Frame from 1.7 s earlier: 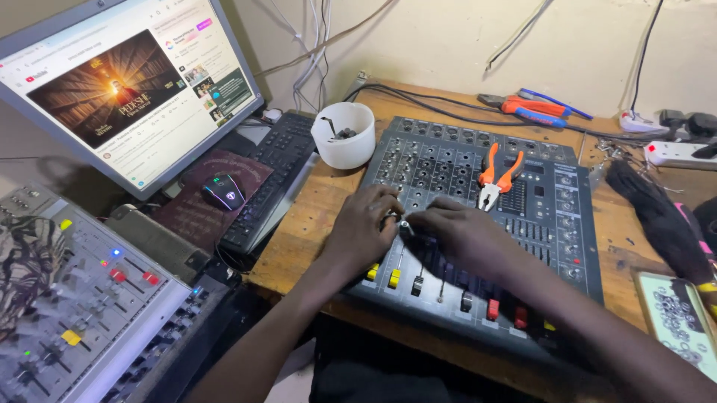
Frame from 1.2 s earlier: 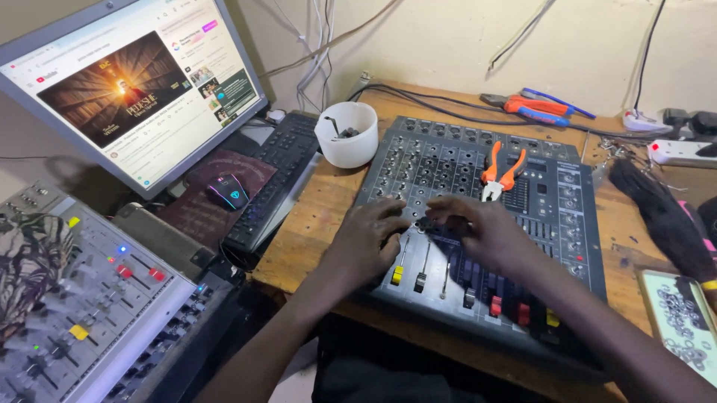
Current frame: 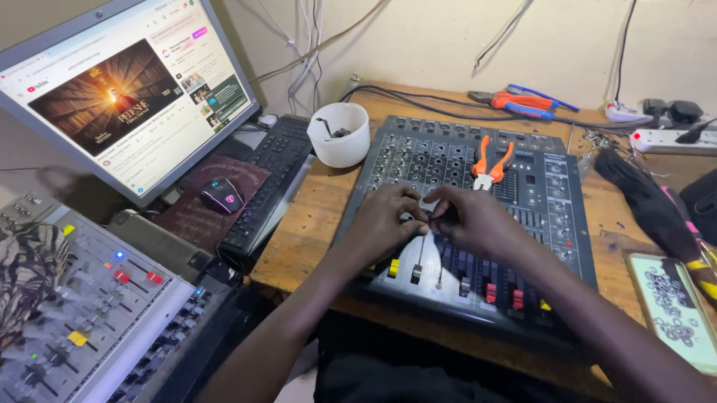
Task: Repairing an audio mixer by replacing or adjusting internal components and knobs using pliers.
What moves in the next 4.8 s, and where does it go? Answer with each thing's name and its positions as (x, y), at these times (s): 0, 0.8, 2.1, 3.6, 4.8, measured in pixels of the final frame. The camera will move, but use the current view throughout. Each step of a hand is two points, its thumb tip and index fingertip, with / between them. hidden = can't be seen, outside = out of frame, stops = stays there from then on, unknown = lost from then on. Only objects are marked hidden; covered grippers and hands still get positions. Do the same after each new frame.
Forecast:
small metal nut: (428, 221) (426, 227) hidden (425, 228) (437, 198)
left hand: (424, 231)/(419, 224) (422, 224)/(417, 212) (412, 231)/(412, 223) (414, 230)/(413, 220) (434, 202)/(440, 187)
right hand: (440, 228)/(429, 207) (449, 208)/(441, 191) (434, 235)/(418, 205) (435, 231)/(424, 201) (445, 201)/(442, 183)

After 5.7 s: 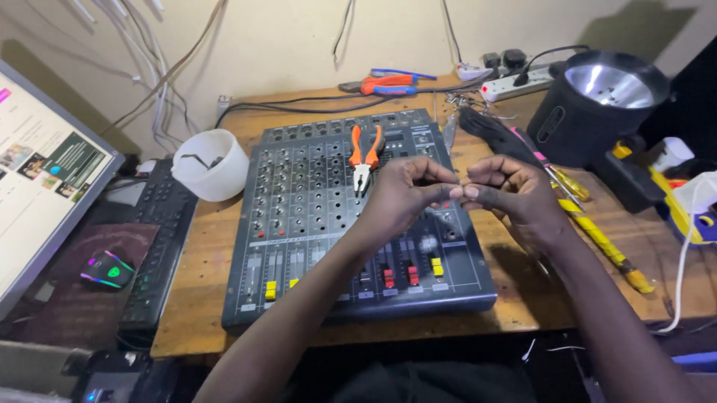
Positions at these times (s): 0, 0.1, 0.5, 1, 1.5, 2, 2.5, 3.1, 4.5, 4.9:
orange-handled pliers: (364, 161) (364, 161) (364, 161) (366, 151) (362, 156) (321, 149) (298, 117) (354, 102) (267, 121) (263, 121)
small metal nut: (462, 187) (477, 188) hidden hidden hidden hidden hidden hidden hidden hidden
left hand: (459, 192)/(455, 178) (473, 194)/(471, 182) (467, 186)/(464, 177) (397, 189)/(381, 162) (367, 179)/(345, 154) (292, 147)/(299, 136) (284, 158)/(278, 145) (291, 180)/(281, 129) (256, 115)/(250, 111) (248, 118)/(255, 124)
right hand: (469, 192)/(472, 172) (482, 194)/(487, 175) (552, 217)/(555, 208) (565, 245)/(551, 234) (477, 174)/(475, 169) (312, 124)/(330, 125) (246, 93)/(248, 99) (352, 71)/(350, 71) (249, 103)/(220, 74) (233, 100)/(214, 74)

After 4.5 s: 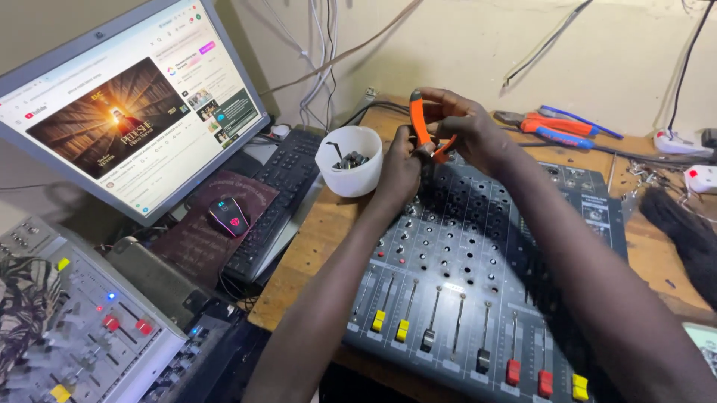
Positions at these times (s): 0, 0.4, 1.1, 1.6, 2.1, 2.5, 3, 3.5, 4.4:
orange-handled pliers: (428, 141) (423, 136) (423, 136) (417, 139) (420, 137) (426, 140) (416, 147) (422, 160) (430, 166)
left hand: (432, 142)/(425, 133) (418, 139)/(423, 147) (416, 133)/(425, 138) (410, 138)/(419, 137) (411, 131)/(421, 130) (422, 137)/(422, 132) (415, 142)/(421, 134) (418, 149)/(429, 143) (431, 175)/(422, 158)
right hand: (438, 132)/(417, 92) (418, 122)/(410, 90) (416, 130)/(416, 86) (432, 131)/(406, 98) (426, 130)/(404, 86) (437, 125)/(413, 97) (418, 141)/(397, 102) (421, 152)/(407, 116) (427, 138)/(404, 131)

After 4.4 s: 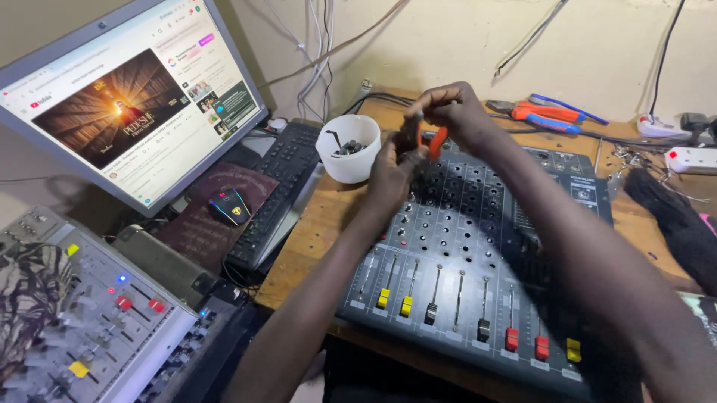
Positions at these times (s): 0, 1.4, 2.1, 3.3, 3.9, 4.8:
orange-handled pliers: (428, 143) (416, 139) (429, 140) (424, 148) (409, 156) (405, 148)
left hand: (430, 152)/(420, 138) (411, 127)/(419, 118) (431, 142)/(420, 128) (430, 161)/(413, 144) (410, 144)/(411, 131) (405, 139)/(408, 128)
right hand: (425, 117)/(404, 111) (427, 136)/(407, 87) (422, 118)/(399, 92) (423, 134)/(396, 117) (414, 155)/(391, 102) (411, 144)/(378, 98)

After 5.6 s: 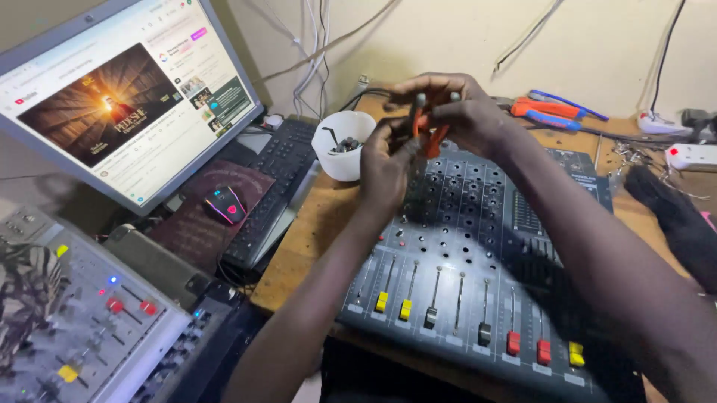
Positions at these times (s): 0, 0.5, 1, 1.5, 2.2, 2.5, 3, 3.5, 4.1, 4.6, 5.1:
orange-handled pliers: (428, 132) (417, 148) (414, 150) (397, 148) (423, 152) (417, 154) (433, 176) (422, 161) (423, 147) (410, 164) (402, 168)
left hand: (423, 136)/(421, 126) (413, 136)/(415, 120) (416, 139)/(412, 128) (411, 134)/(414, 120) (419, 130)/(421, 115) (417, 127)/(420, 109) (451, 155)/(434, 137) (410, 126)/(409, 111) (433, 155)/(419, 139) (409, 136)/(409, 121) (405, 141)/(408, 125)
right hand: (428, 126)/(395, 96) (412, 146)/(404, 89) (420, 129)/(391, 104) (411, 152)/(403, 90) (417, 141)/(396, 89) (418, 149)/(412, 90) (401, 125)/(374, 112) (422, 151)/(403, 86) (424, 120)/(409, 123) (407, 148)/(384, 96) (424, 172)/(394, 97)

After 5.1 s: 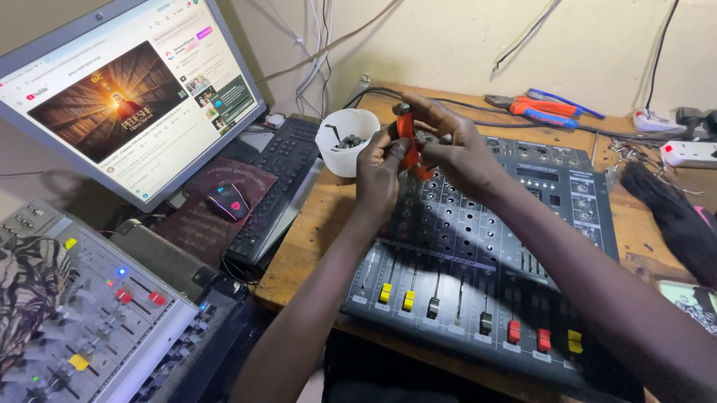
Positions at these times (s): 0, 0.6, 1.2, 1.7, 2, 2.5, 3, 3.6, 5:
orange-handled pliers: (413, 151) (411, 148) (453, 160) (534, 193) (520, 197) (496, 199) stops
left hand: (407, 139)/(410, 124) (422, 155)/(401, 145) (443, 150)/(430, 128) (434, 168)/(428, 166) (430, 166)/(413, 159) (420, 161)/(414, 159) (428, 179)/(408, 152) (427, 162)/(421, 146) (437, 144)/(422, 141)
right hand: (426, 168)/(398, 96) (392, 129)/(382, 123) (450, 136)/(428, 110) (504, 150)/(489, 151) (476, 165)/(475, 165) (426, 152)/(431, 150) (418, 152)/(419, 149) (445, 145)/(442, 135) (459, 145)/(457, 136)

